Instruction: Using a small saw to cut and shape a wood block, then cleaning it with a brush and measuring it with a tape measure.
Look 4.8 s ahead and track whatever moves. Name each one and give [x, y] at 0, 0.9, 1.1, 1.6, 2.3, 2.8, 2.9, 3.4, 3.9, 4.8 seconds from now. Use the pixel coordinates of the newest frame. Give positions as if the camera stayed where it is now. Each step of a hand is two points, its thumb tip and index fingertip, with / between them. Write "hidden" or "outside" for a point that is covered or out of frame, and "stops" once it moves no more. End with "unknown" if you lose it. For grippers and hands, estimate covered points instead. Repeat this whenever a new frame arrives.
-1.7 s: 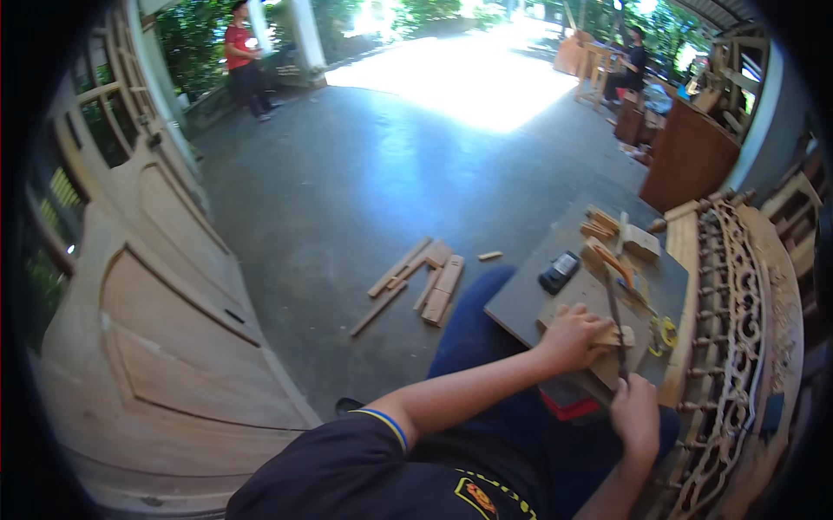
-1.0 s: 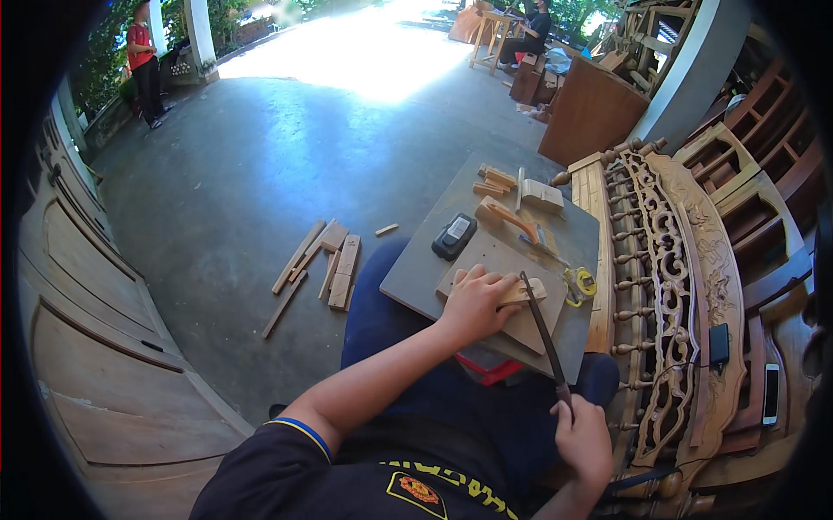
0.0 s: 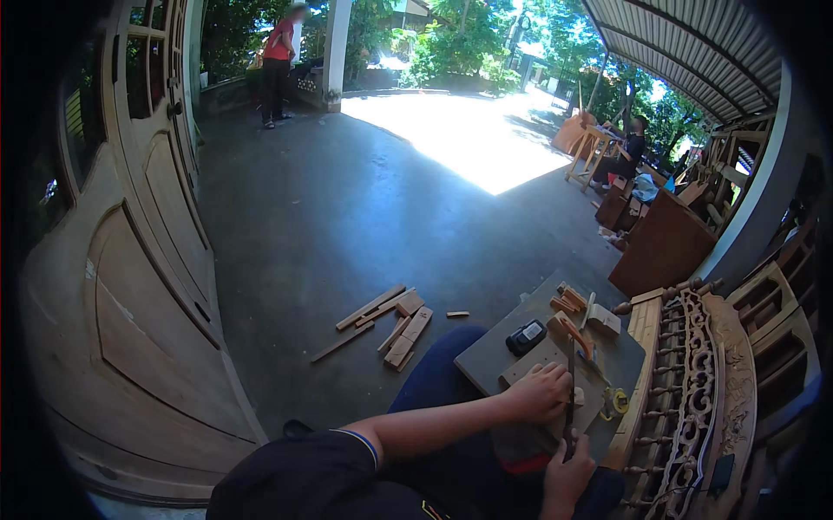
small hand saw with brown handle: [570, 403] [571, 423] [573, 429] [576, 444] [566, 410] [567, 400] [570, 413] [570, 411] [567, 421] [568, 420]
notched wood block: [573, 395] [570, 390] [573, 395] [574, 397] [561, 393] [564, 393] [567, 396] [563, 389] stops
right hand: [565, 444]/[574, 433] [573, 461]/[579, 452] [573, 465]/[579, 455] [573, 479]/[578, 470] [567, 449]/[571, 440] [568, 446]/[574, 436] [574, 456]/[580, 445] [569, 447]/[573, 438] [566, 461]/[571, 450] [569, 460]/[571, 451]

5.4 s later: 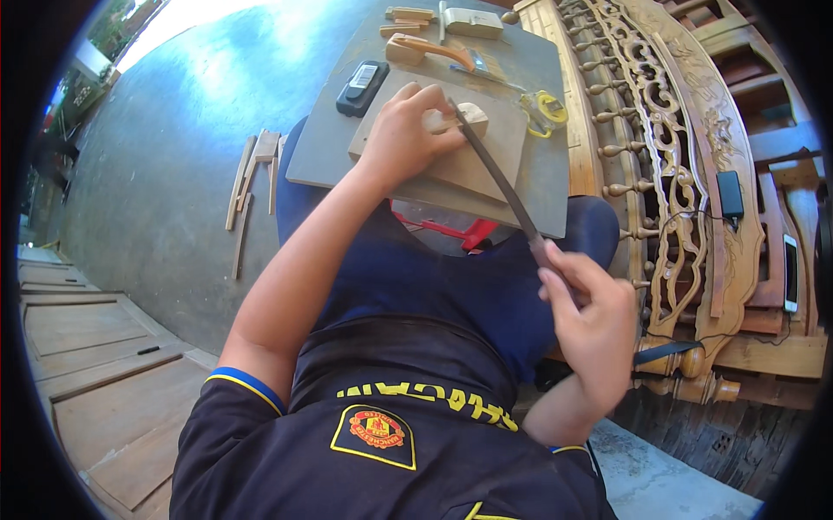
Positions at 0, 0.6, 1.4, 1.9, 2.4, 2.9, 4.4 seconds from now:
small hand saw with brown handle: [513, 200] [483, 162] [534, 227] [521, 204] [495, 169] [481, 149] [516, 205]
notched wood block: [448, 122] [462, 140] [458, 130] [460, 130] [460, 132] [454, 128] [456, 127]
left hand: [456, 133]/[444, 112] [461, 156]/[455, 132] [459, 141]/[454, 118] [461, 142]/[455, 119] [461, 145]/[454, 121] [457, 141]/[450, 119] [460, 137]/[451, 111]
right hand: [539, 263]/[538, 238] [502, 212]/[503, 192] [553, 279]/[551, 256] [542, 249]/[539, 226] [520, 219]/[519, 200] [506, 205]/[503, 187] [541, 268]/[540, 244]

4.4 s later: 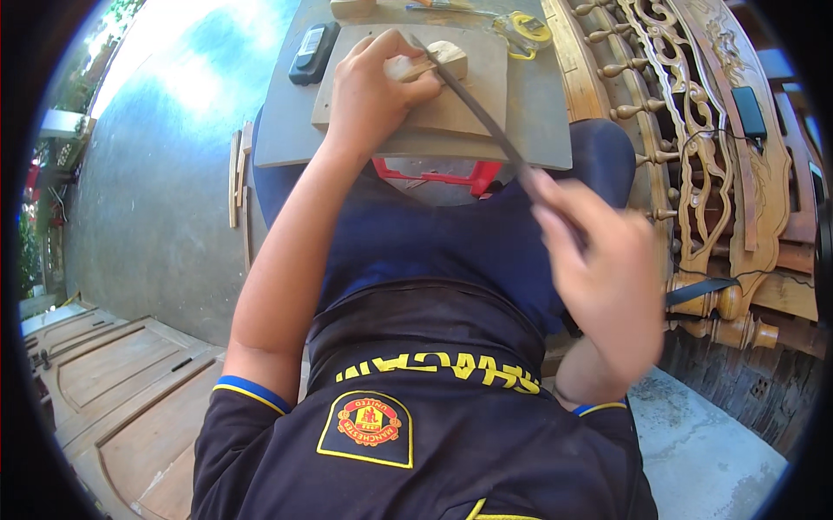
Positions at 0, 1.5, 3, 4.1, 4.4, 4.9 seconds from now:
small hand saw with brown handle: [500, 136] [506, 133] [463, 94] [503, 135] [512, 148] [477, 91]
left hand: [428, 76]/[412, 51] [430, 74]/[413, 49] [431, 79]/[415, 55] [432, 77]/[415, 50] [426, 71]/[411, 45] [440, 90]/[433, 65]
right hand: [544, 207]/[539, 179] [542, 183]/[536, 160] [496, 136]/[492, 121] [527, 180]/[522, 157] [538, 198]/[533, 180] [506, 141]/[500, 120]

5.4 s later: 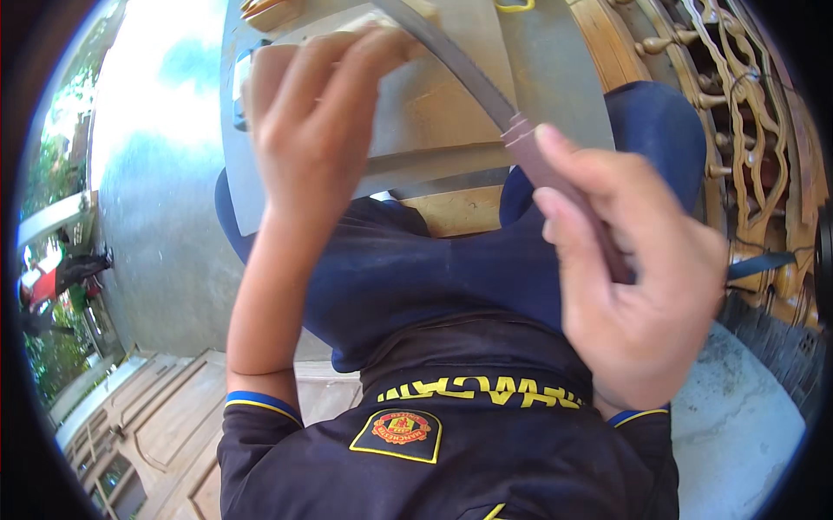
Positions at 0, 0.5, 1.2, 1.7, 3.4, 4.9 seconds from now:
small hand saw with brown handle: [488, 96] outside outside outside outside outside
notched wood block: [384, 29] outside outside outside [173, 17] outside
orange-handled paintbrush: hidden outside outside outside [535, 34] outside
left hand: [366, 66]/[396, 32] outside [198, 6]/[208, 3] outside [142, 25]/[189, 2] outside
right hand: [569, 191]/[561, 129] [586, 53]/[595, 34] [523, 36]/[518, 4] [519, 30]/outside outside outside

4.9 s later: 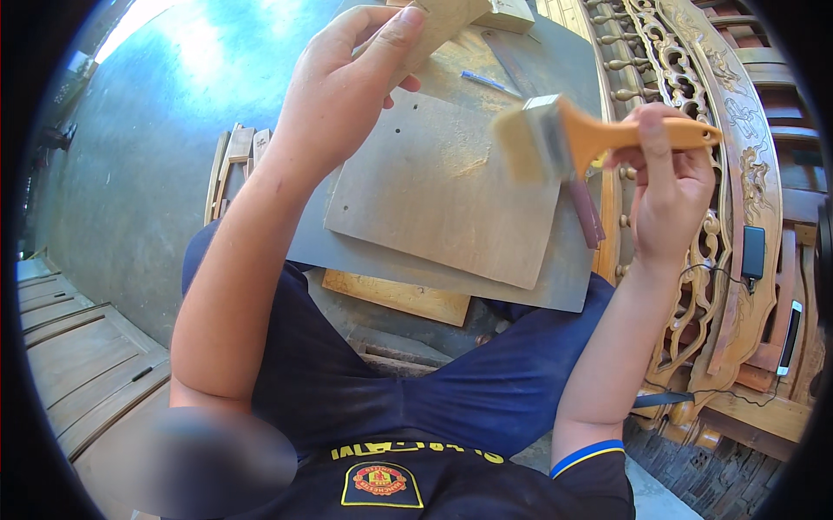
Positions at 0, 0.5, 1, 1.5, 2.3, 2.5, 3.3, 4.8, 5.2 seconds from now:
notched wood block: [436, 26] [434, 31] [433, 24] [427, 13] [415, 11] [416, 34] [417, 59] [489, 102] [551, 172]
orange-handled paintbrush: [592, 135] [575, 145] [500, 190] [436, 194] [493, 93] [556, 77] [524, 90] [603, 103] [594, 103]
left hand: [418, 13]/[422, 37] [431, 20]/[422, 29] [419, 11]/[420, 25] [412, 4]/[411, 17] [431, 8]/[404, 1] [427, 55]/[403, 16] [398, 75]/[436, 39] [471, 75]/[457, 36] [543, 256]/[470, 50]
right hand: [645, 115]/[640, 105] [626, 124]/[621, 115] [557, 123]/[556, 119] [467, 157]/[483, 173] [522, 92]/[526, 101] [586, 88]/[583, 99] [576, 114]/[562, 116] [646, 116]/[631, 125] [637, 110]/[621, 122]

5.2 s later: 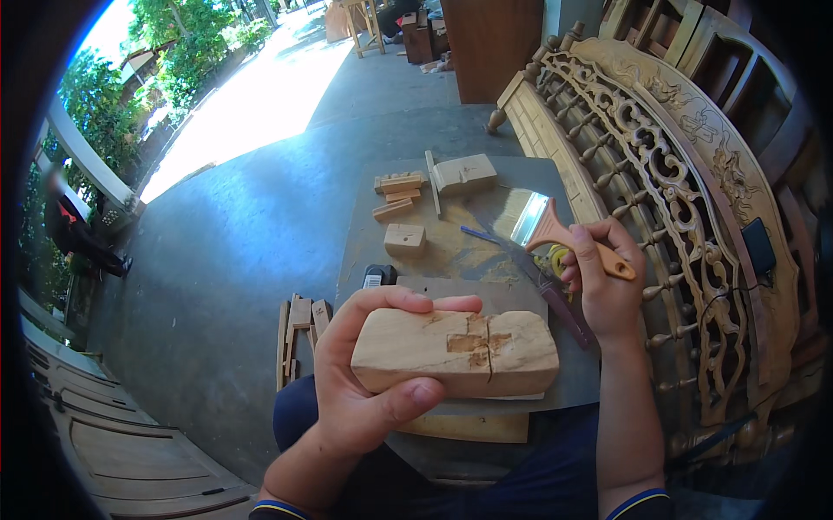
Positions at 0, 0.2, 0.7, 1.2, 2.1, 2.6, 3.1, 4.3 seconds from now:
notched wood block: [454, 351] [450, 354] [450, 345] [422, 260] [440, 261] [455, 277] [444, 267] [412, 243]
orange-handled paintbrush: [553, 231] [552, 233] [553, 239] [515, 253] [521, 279] [551, 243] [545, 247] [512, 245]
left hand: [433, 392]/[416, 289] [427, 398]/[413, 293] [430, 382]/[410, 289] [424, 282]/[427, 248] [422, 285]/[439, 270] [428, 289]/[452, 279] [417, 284]/[434, 257] [392, 250]/[413, 248]
right hand: [577, 227]/[571, 242] [577, 230]/[572, 244] [577, 233]/[572, 246] [538, 277]/[538, 268] [564, 256]/[559, 263] [575, 231]/[580, 242] [556, 248]/[555, 247] [519, 279]/[525, 258]

